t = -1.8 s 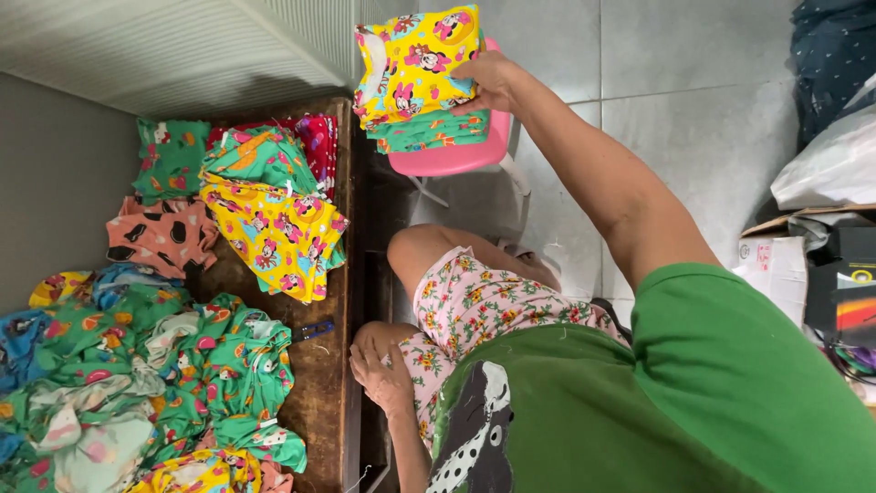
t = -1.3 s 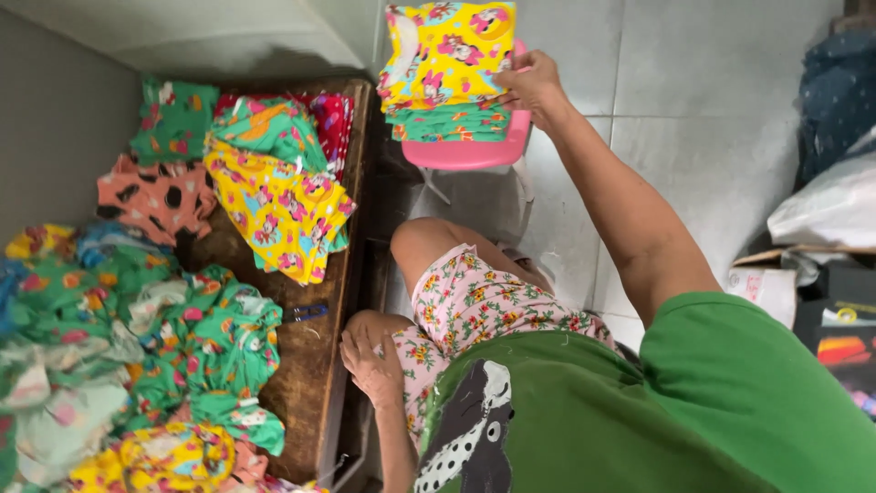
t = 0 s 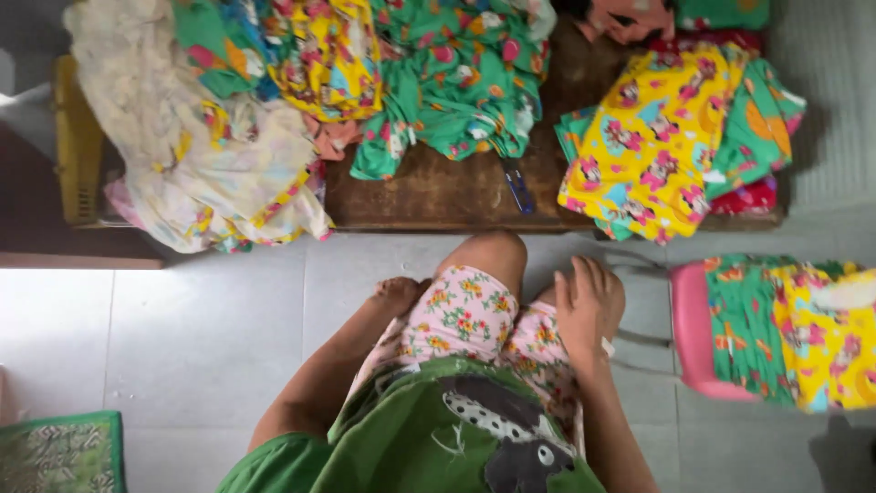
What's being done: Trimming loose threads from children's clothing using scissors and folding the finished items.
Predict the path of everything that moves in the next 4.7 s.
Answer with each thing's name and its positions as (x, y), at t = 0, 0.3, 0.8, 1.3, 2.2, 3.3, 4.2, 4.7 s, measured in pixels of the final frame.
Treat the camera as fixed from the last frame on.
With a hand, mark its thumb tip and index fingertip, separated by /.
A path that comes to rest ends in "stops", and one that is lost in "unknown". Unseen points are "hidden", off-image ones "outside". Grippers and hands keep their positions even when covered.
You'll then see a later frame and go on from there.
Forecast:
blue-handled thread snips: (517, 186) (516, 178) (532, 213) (558, 263) (677, 336) (628, 322) (607, 334) (535, 350)
crumpled yellow Minnie Mouse garment: (326, 58) (326, 58) (334, 40) (455, 253) (503, 317) (500, 317) (481, 315) (467, 297)
left hand: (431, 281)/(413, 289) (387, 168)/(384, 164) outside (459, 263)/(442, 271) (493, 329)/(509, 323) (499, 367)/(502, 367) (485, 331)/(496, 336) (517, 397)/(526, 370)
right hand: (559, 273)/(574, 258) (508, 189)/(524, 176) (515, 217)/(520, 220) (497, 309)/(512, 321) (634, 351)/(633, 353) (599, 362)/(598, 361) (566, 380)/(572, 379) (498, 378)/(510, 373)

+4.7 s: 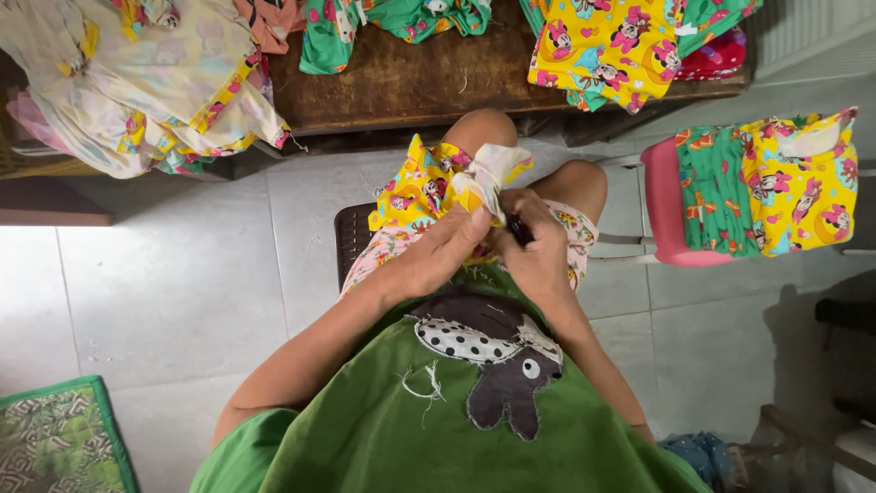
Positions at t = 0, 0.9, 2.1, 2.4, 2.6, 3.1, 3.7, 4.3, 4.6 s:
blue-handled thread snips: (519, 227) (561, 196) (549, 233) (532, 226) (550, 215) (518, 249) (504, 228) (557, 231) (546, 227)
crumpled yellow Minnie Mouse garment: (445, 186) (477, 214) (448, 200) (449, 196) (451, 195) (456, 195) (451, 191) (459, 193) (459, 191)
left hand: (508, 204)/(513, 208) (480, 232)/(477, 216) (456, 196)/(474, 175) (467, 201)/(478, 180) (466, 204)/(475, 183) (474, 207)/(466, 170) (489, 223)/(484, 184) (488, 227)/(484, 187) (489, 237)/(489, 191)
right hand: (486, 224)/(498, 215) (553, 210)/(516, 184) (481, 232)/(497, 207) (484, 216)/(489, 215) (504, 210)/(505, 214) (516, 234)/(499, 236) (500, 231)/(488, 254) (568, 199)/(542, 212) (498, 233)/(512, 209)

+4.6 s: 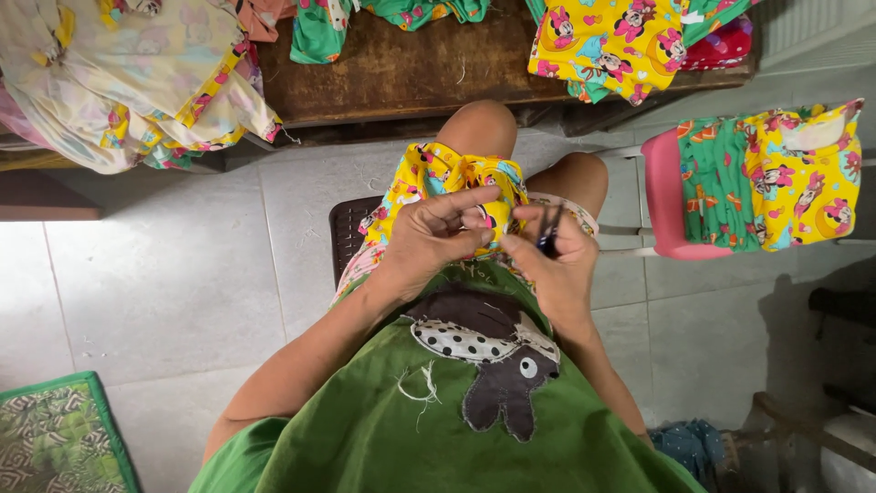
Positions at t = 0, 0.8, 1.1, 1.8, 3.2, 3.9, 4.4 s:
blue-handled thread snips: (549, 233) (572, 208) (530, 213) (550, 191) (529, 186) (578, 211) (542, 228)
left hand: (490, 242)/(489, 194) (468, 242)/(477, 191) (439, 209)/(435, 163) (354, 180)/(364, 153) (459, 221)/(458, 211) (471, 217)/(479, 220) (507, 257)/(505, 174)
right hand: (500, 238)/(514, 214) (535, 205)/(539, 202) (496, 217)/(508, 209) (530, 185)/(533, 198) (500, 189)/(506, 190) (536, 203)/(541, 202) (507, 230)/(517, 222)

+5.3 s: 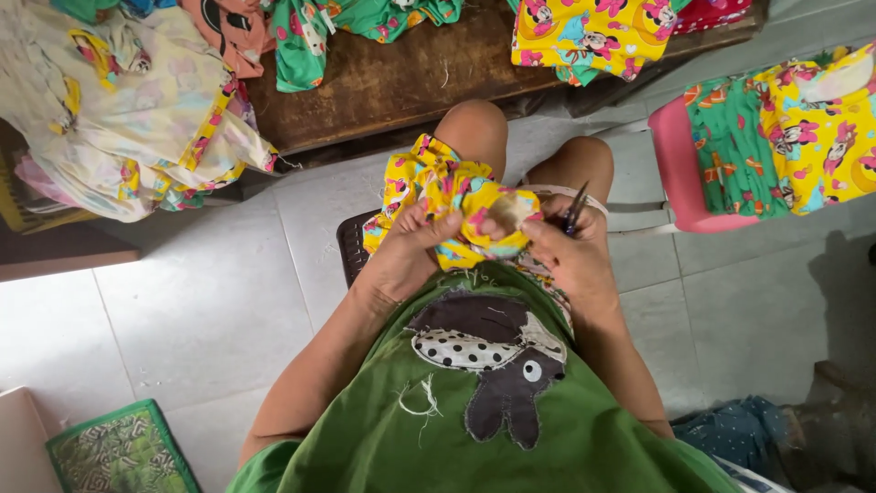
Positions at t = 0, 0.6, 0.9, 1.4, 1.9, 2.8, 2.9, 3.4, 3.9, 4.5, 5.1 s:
blue-handled thread snips: (574, 214) (560, 229) (536, 245) (549, 218) (564, 216) (548, 208) (524, 219) (511, 228) stops
crumpled yellow Minnie Mouse garment: (449, 201) (458, 199) (431, 197) (432, 198) (432, 197) (436, 195) stops
left hand: (455, 216)/(465, 200) (443, 196)/(413, 170) (490, 236)/(488, 216) (474, 231)/(478, 225) (473, 225)/(471, 225) (477, 223)/(483, 210) (475, 223)/(478, 207) (482, 226)/(485, 207) (479, 221)/(482, 205) (484, 227)/(484, 209) (488, 229)/(489, 210)
right hand: (522, 227)/(532, 224) (512, 225)/(525, 221) (485, 245)/(489, 226) (505, 219)/(512, 207) (513, 213)/(523, 209) (523, 218)/(528, 205) (518, 231)/(516, 221) (502, 238)/(508, 226) stops

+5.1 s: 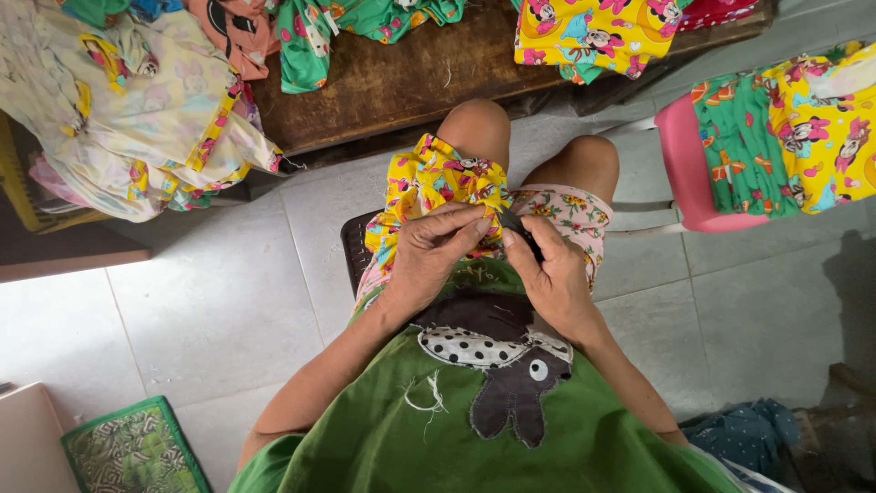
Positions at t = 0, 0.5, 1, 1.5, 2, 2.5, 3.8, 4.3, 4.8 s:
blue-handled thread snips: (516, 227) (574, 211) (546, 220) (522, 259) (562, 216) (541, 243) (508, 228) (521, 238) (514, 236)
left hand: (488, 227)/(489, 208) (495, 230)/(505, 212) (484, 229)/(493, 209) (478, 213)/(466, 212) (464, 210)/(445, 214) (488, 223)/(475, 204) (475, 218)/(470, 190) (473, 207)/(464, 177) (466, 207)/(460, 179)
right hand: (508, 234)/(512, 224) (538, 213)/(544, 206) (508, 232)/(508, 218) (465, 257)/(505, 250) (520, 228)/(525, 221) (490, 228)/(508, 207) (498, 238)/(502, 251) (497, 241)/(504, 239) (489, 234)/(499, 235)

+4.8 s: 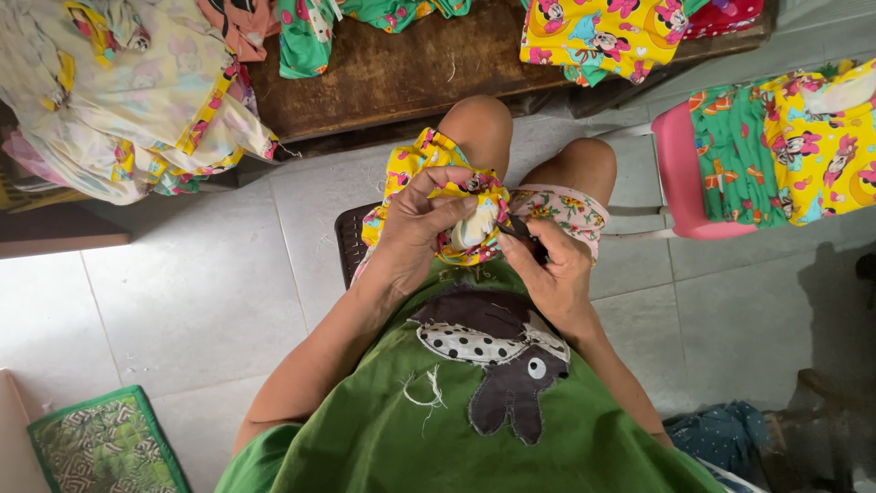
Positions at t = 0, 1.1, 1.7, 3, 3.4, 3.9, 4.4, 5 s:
blue-handled thread snips: (523, 236) (548, 240) (555, 245) (516, 235) (515, 234) (553, 235) (600, 183) (496, 202)
crumpled yellow Minnie Mouse garment: (442, 192) (444, 191) (437, 189) (440, 190) (440, 191) (419, 194) (442, 199) (429, 200)
left hand: (474, 205)/(468, 176) (485, 214)/(480, 177) (497, 225)/(487, 181) (487, 220)/(480, 166) (489, 222)/(482, 168) (496, 240)/(503, 194) (357, 183)/(358, 166) (401, 197)/(395, 172)
right hand: (498, 233)/(507, 234) (509, 235)/(524, 216) (508, 235)/(521, 220) (509, 239)/(511, 265) (516, 232)/(507, 259) (499, 247)/(518, 209) (567, 176)/(579, 184) (469, 201)/(479, 198)

